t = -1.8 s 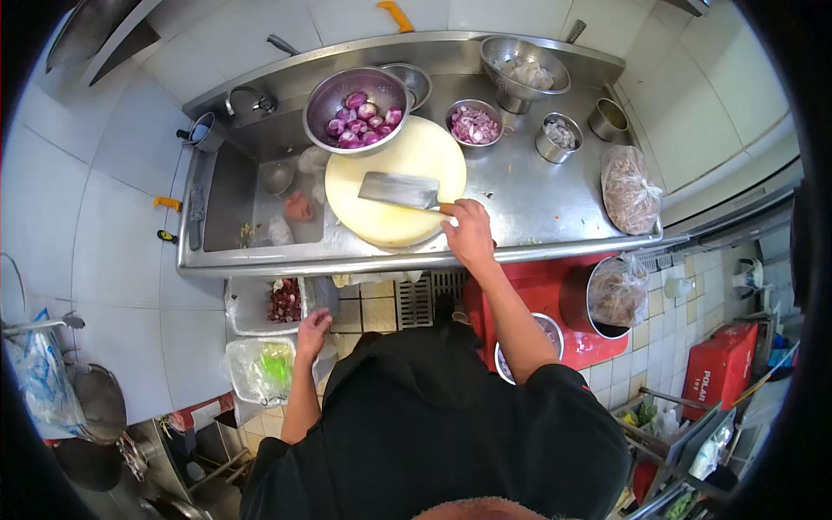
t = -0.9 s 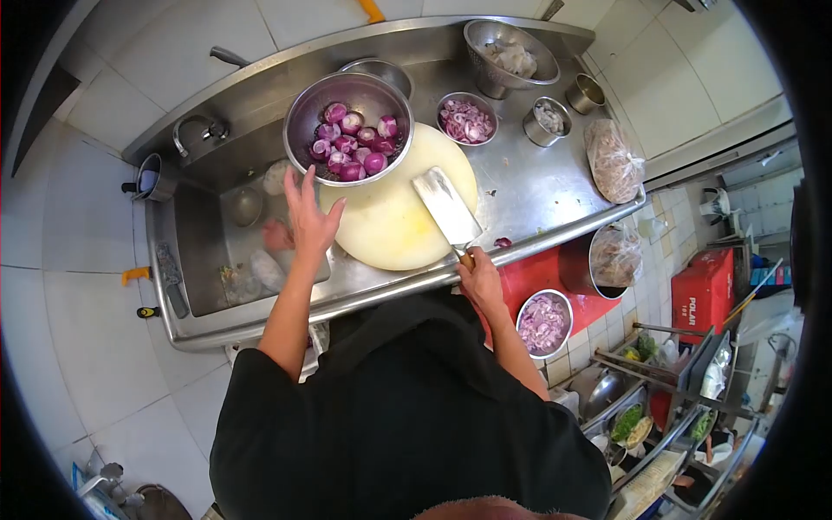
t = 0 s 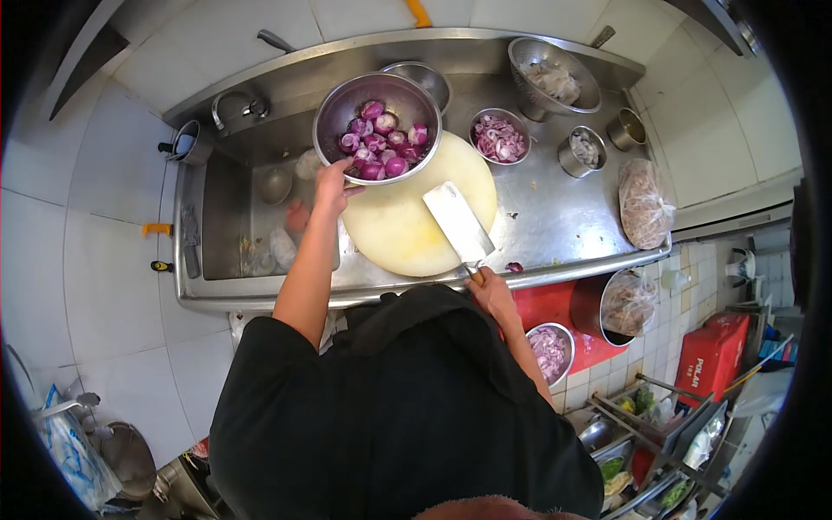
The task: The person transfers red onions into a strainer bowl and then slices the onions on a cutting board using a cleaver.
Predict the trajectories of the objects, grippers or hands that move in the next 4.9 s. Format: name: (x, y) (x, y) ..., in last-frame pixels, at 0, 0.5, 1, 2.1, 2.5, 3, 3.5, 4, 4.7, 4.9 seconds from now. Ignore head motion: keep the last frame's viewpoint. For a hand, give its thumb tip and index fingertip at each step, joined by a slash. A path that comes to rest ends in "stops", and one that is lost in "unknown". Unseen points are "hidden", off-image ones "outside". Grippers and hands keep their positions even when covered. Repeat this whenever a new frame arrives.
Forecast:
cleaver with wooden handle: (459, 225) (455, 211) stops
large steel colander: (377, 127) (358, 151) (268, 204) (293, 110) (327, 94) (352, 101) (321, 97) (333, 106) (356, 99) (350, 96)
small steel strainer bowl: (421, 86) (421, 86) (421, 86) (402, 107) (357, 151) (379, 181) (422, 177) (378, 94) (350, 92) (350, 92)
pile of peeled red onions: (382, 142) (366, 163) (281, 208) (288, 116) (317, 120) (375, 173) (422, 175) (375, 93) (348, 96) (348, 96)
left hand: (351, 159)/(351, 159) (326, 196)/(327, 187) (260, 255)/(259, 245) (273, 155)/(262, 139) (274, 132)/(260, 108) (288, 135)/(282, 110) (283, 129)/(278, 113) (319, 118)/(324, 124) (334, 125)/(329, 124) (328, 115)/(312, 103)
right hand: (467, 280)/(479, 277) (470, 263)/(482, 251) (466, 243)/(473, 234) (425, 129)/(422, 127) (374, 156)/(370, 159) (400, 205)/(395, 200) (444, 210)/(438, 204) (405, 110)/(399, 115) (424, 168)/(435, 173) (464, 231)/(475, 226)

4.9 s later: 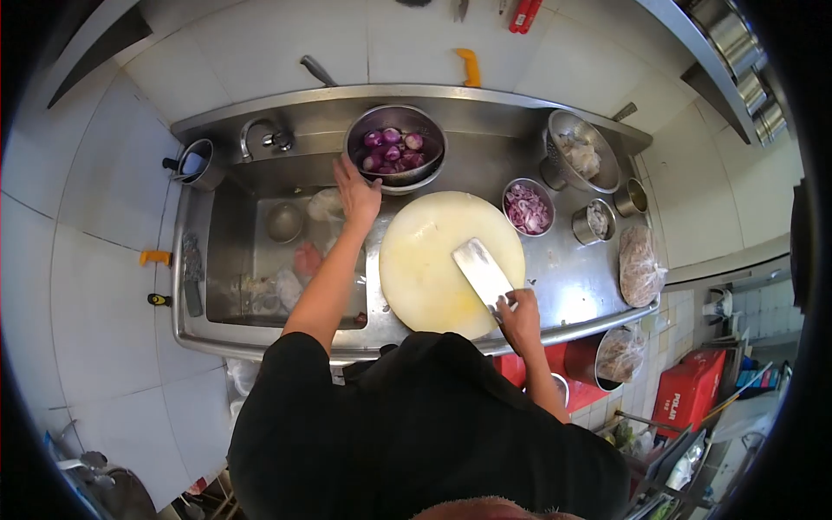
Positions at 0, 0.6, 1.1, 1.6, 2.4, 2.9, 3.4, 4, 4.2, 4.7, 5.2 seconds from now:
cleaver with wooden handle: (484, 276) (485, 277) (483, 278) (484, 277) (502, 280) (503, 280) (503, 279) (500, 277) (507, 300) (501, 314) (474, 326)
peeled red onion: hidden hidden hidden hidden hidden hidden hidden (383, 151) (414, 198) (457, 308) (454, 310)
left hand: (374, 170)/(357, 153) (411, 184)/(412, 173) (374, 247)/(375, 234) (373, 266)/(376, 255) (380, 217)/(369, 216) (415, 189)/(406, 167) (383, 166)/(379, 154) (393, 165)/(382, 147) (423, 208)/(420, 186) (453, 320)/(452, 295) (454, 318)/(454, 304)
right hand: (500, 303)/(509, 297) (496, 328)/(508, 320) (497, 326)/(509, 318) (497, 326)/(508, 317) (495, 326)/(508, 322) (496, 325)/(509, 322) (495, 324)/(507, 323) (498, 327)/(510, 325) (504, 345)/(511, 347) (513, 359)/(515, 348) (495, 370)/(503, 369)

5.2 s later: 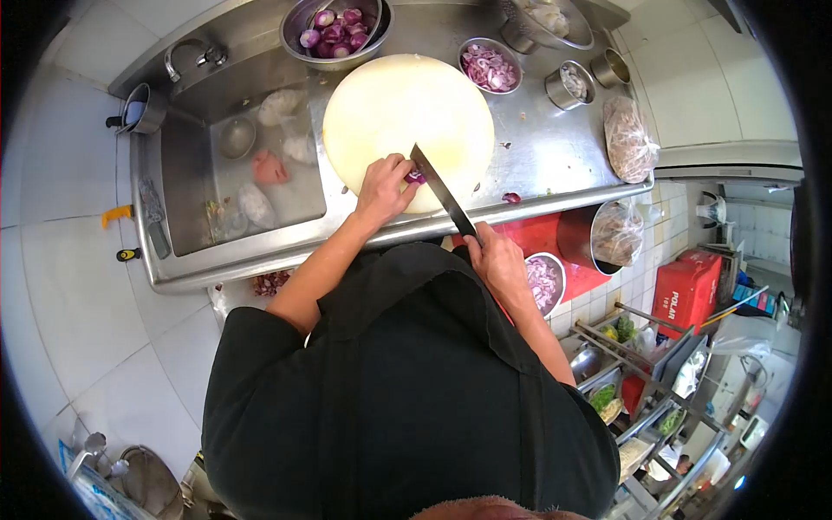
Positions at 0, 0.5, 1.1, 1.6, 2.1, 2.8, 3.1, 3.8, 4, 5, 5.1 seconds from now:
cleaver with wooden handle: (442, 192) (427, 171) (450, 183) (445, 178) (441, 178) (447, 181) (451, 179) (443, 177) (440, 178) (440, 176) (444, 184)
right hand: (471, 238)/(481, 237) (447, 214)/(457, 214) (469, 226)/(477, 227) (466, 221)/(475, 223) (462, 221)/(470, 222) (466, 216)/(475, 217) (469, 217)/(477, 219) (465, 221)/(472, 224) (464, 222)/(471, 224) (465, 220)/(474, 223) (469, 228)/(477, 231)

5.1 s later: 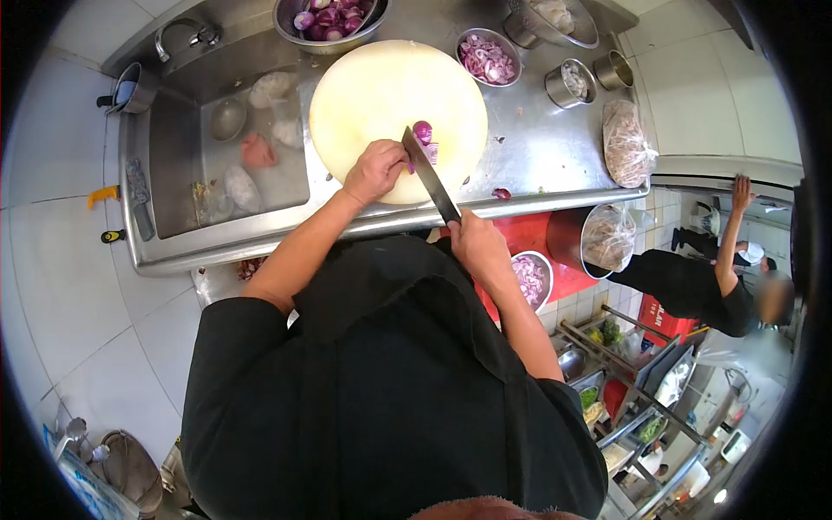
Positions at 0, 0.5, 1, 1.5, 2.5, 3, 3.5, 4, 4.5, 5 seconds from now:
cleaver with wooden handle: (430, 175) (435, 151) (414, 184) (455, 155) (433, 165) (434, 163) (444, 148) (433, 157) (434, 160) (424, 157)
peeled red onion: (413, 161) (416, 156) (421, 154) (420, 135) (421, 159) stops
left hand: (403, 164)/(405, 160) (408, 154)/(410, 150) (430, 134)/(424, 122) (432, 147)/(416, 132) (416, 171)/(418, 163) (416, 171)/(416, 162) (413, 170)/(414, 150) (411, 169)/(415, 164) stops
right hand: (454, 223)/(462, 227) (453, 197)/(462, 199) (434, 217)/(444, 213) (468, 195)/(477, 196) (457, 209)/(464, 214) (458, 206)/(468, 211) (467, 187)/(476, 190) (453, 200)/(462, 204) (454, 204)/(464, 209) (443, 200)/(454, 204)

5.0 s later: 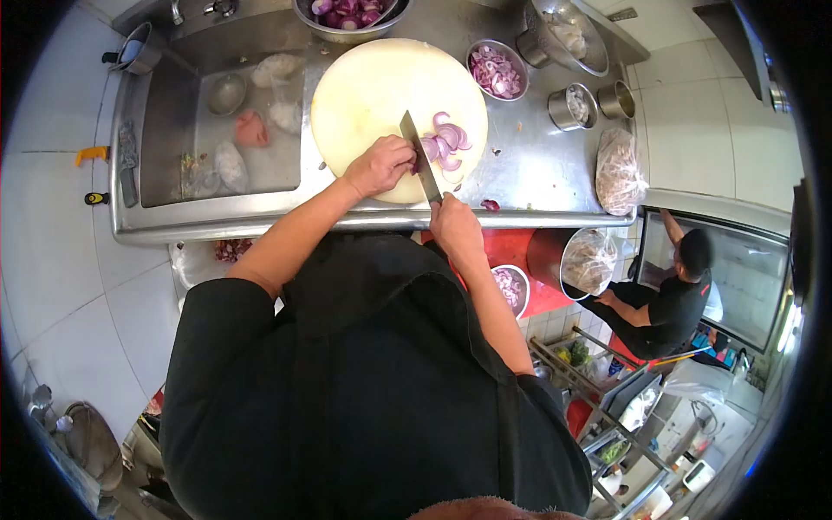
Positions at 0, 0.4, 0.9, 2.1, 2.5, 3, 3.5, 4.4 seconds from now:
cleaver with wooden handle: (421, 159) (420, 156) (426, 171) (431, 150) (429, 143) stops
small steel strainer bowl: (354, 10) (354, 10) (354, 10) (354, 10) outside outside outside outside
peeled red onion: (416, 162) (416, 161) (415, 162) (449, 136) stops
left hand: (409, 168)/(412, 162) (409, 165)/(411, 161) (406, 163)/(411, 159) (309, 43)/(299, 40) (404, 20)/(388, 17) (390, 13)/(384, 11) (375, 22)/(376, 15) (402, 25)/(401, 16)
right hand: (434, 204)/(444, 209) (433, 201)/(442, 206) (440, 219)/(449, 223) (450, 190)/(459, 195) (445, 182)/(455, 188) stops

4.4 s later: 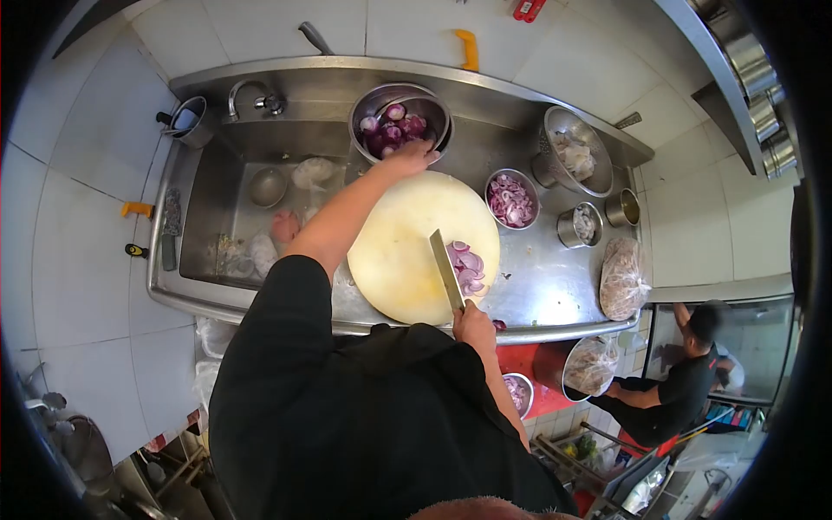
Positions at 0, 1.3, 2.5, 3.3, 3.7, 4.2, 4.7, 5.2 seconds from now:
cleaver with wooden handle: (447, 272) (447, 272) (435, 295) (426, 300) (440, 287) (438, 297) stops
left hand: (430, 156)/(430, 146) (411, 143)/(406, 133) (411, 301)/(412, 285) (411, 300)/(411, 285) (420, 304)/(424, 286) (414, 303)/(420, 295) stops
right hand: (456, 310)/(465, 312) (454, 311)/(465, 314) (447, 337)/(456, 340) (441, 342)/(449, 342) (452, 320)/(460, 323) (449, 337)/(457, 339) stops

